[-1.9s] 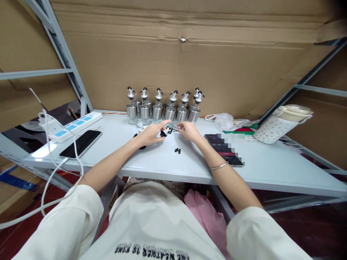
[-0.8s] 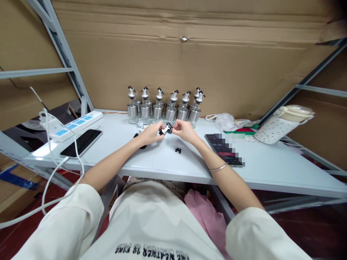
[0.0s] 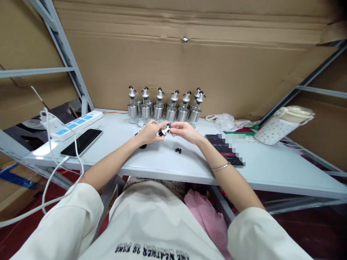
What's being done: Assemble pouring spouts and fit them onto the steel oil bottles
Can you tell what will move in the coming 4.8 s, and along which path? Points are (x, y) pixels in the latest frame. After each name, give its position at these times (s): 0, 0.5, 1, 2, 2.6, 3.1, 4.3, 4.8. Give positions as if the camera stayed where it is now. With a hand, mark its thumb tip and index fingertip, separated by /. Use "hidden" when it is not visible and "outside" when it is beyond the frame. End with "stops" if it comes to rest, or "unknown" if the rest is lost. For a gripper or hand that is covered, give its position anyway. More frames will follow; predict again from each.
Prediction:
silver pouring spout: (164, 131) (166, 132) (167, 129) hidden hidden hidden (173, 107) (171, 114)
black spout lever: (168, 126) (170, 127) (170, 123) hidden hidden hidden (175, 96) (172, 107)
left hand: (161, 136)/(169, 125) (162, 137)/(170, 126) (163, 136)/(170, 123) (164, 129)/(169, 121) (163, 128)/(168, 123) (161, 125)/(165, 118) (169, 150)/(170, 139) (169, 149)/(171, 139)

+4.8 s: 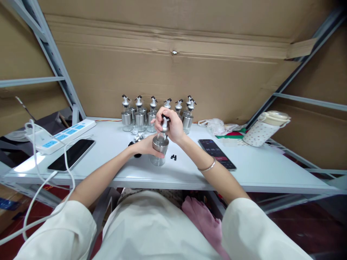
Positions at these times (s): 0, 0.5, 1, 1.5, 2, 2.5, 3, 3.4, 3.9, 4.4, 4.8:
silver pouring spout: (165, 124) (164, 127) (195, 97) (179, 105) stops
black spout lever: (165, 117) (164, 120) (200, 91) (180, 99) stops
steel and glass oil bottle: (159, 149) (160, 150) (179, 119) (175, 122) stops
silver pouring spout: hidden hidden hidden hidden hidden (145, 135) (159, 132) (161, 133) stops
small black spout plug: hidden hidden hidden hidden hidden hidden hidden hidden (172, 156) (166, 149) (166, 128)
left hand: (164, 157)/(166, 147) (165, 157)/(166, 147) (157, 133)/(156, 128) (143, 125)/(145, 125) (142, 134)/(142, 133) (144, 134)/(144, 135) (155, 134)/(156, 135) (160, 138)/(161, 134) (161, 143)/(162, 137) (161, 142)/(163, 136) (160, 141)/(161, 135)
right hand: (163, 104)/(161, 120) (163, 116)/(160, 125) (184, 101)/(184, 101) (174, 111)/(177, 108) (174, 111)/(179, 105) (173, 122)/(174, 115) (161, 131)/(158, 129) (162, 130)/(161, 130) (173, 156)/(170, 153) (168, 150)/(168, 150) (167, 128)/(165, 129)

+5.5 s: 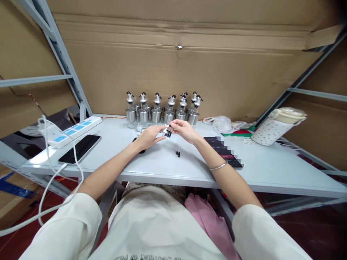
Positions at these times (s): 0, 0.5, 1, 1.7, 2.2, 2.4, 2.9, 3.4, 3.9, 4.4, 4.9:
silver pouring spout: (167, 129) (167, 129) (168, 130) (172, 127) (172, 129) (171, 130) (169, 141) (170, 138) (171, 132) (169, 132) (172, 129)
black round spout collar: hidden hidden hidden (143, 141) (143, 141) (143, 141) (156, 136) (161, 133) (159, 137) (160, 137) (164, 136)
left hand: (165, 138)/(166, 129) (166, 138)/(167, 129) (166, 139)/(168, 130) (148, 131)/(146, 131) (146, 137)/(149, 136) (146, 136)/(150, 136) (157, 132)/(157, 132) (158, 134)/(158, 133) (155, 134)/(155, 136) (155, 136)/(155, 137) (160, 138)/(159, 138)
right hand: (170, 124)/(170, 126) (171, 124)/(171, 126) (169, 124)/(166, 127) (174, 117)/(173, 122) (173, 119)/(172, 124) (172, 120)/(171, 125) (160, 136)/(161, 140) (162, 131)/(166, 135) (166, 125)/(167, 128) (159, 137)/(167, 134) (162, 131)/(170, 131)

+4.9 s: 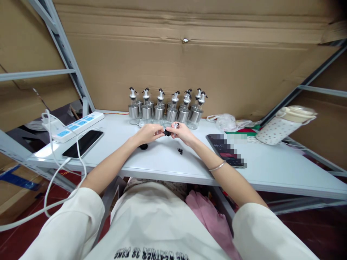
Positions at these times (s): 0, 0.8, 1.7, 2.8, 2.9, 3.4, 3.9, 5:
silver pouring spout: (175, 126) (172, 124) (169, 127) (166, 130) (166, 130) (164, 130) (165, 132) (165, 134)
left hand: (163, 134)/(161, 135) (162, 131)/(160, 133) (163, 135)/(170, 126) (161, 137)/(164, 131) (161, 136)/(165, 130) (162, 130)/(166, 126) (162, 131)/(162, 129) (161, 134)/(158, 134)
right hand: (165, 128)/(174, 128) (174, 118)/(171, 122) (170, 126)/(170, 127) (167, 128)/(167, 129) (167, 128)/(168, 129) (165, 130)/(166, 128) (165, 132)/(166, 129) (166, 135)/(168, 130)

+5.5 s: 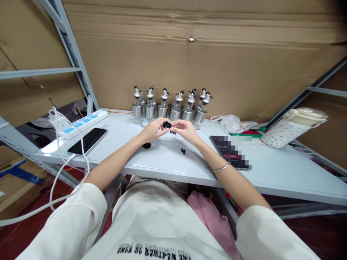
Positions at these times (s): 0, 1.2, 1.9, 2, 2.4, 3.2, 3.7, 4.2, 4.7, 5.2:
black round spout collar: (167, 125) (165, 133) (166, 133) (166, 133) (165, 132) (164, 132) stops
black spout lever: hidden (179, 134) (171, 124) (171, 124) (170, 124) (170, 124) (169, 124) (169, 123) (169, 124) (175, 150)
left hand: (168, 130)/(169, 123) (165, 137)/(170, 117) (166, 138)/(171, 116) (166, 137)/(171, 117) (165, 136)/(171, 122) stops
right hand: (170, 129)/(171, 128) (182, 137)/(181, 137) (173, 128)/(172, 127) (173, 129)/(171, 127) (173, 129)/(171, 127) (170, 129)/(172, 126) (170, 129)/(172, 127) (170, 129)/(172, 127) (170, 130)/(170, 128) (169, 129)/(169, 130)

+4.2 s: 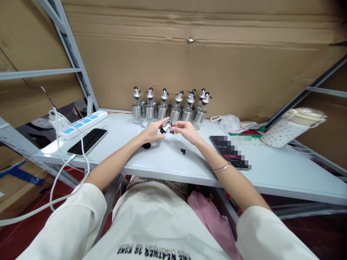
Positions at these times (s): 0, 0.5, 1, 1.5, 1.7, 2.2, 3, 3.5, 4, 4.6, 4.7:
silver pouring spout: (166, 128) (166, 129) (165, 131) (164, 130) (165, 130) (165, 131) (165, 130) (166, 130) (165, 130) (191, 103) hidden
black round spout collar: (163, 131) (163, 132) (162, 133) (161, 132) (162, 132) (162, 133) (162, 133) (163, 133) (163, 133) (190, 107) hidden
black spout lever: (169, 123) (169, 124) (175, 150) (175, 150) (173, 147) (172, 124) (170, 125) (170, 126) (169, 125) hidden hidden
right hand: (170, 130)/(172, 127) (169, 130)/(170, 128) (169, 129)/(169, 130) (176, 153)/(174, 152) (174, 149)/(173, 149) (172, 125)/(178, 126) (168, 130)/(174, 130) (171, 130)/(171, 128) (170, 130)/(169, 127) (188, 91)/(189, 98) (189, 78)/(191, 88)

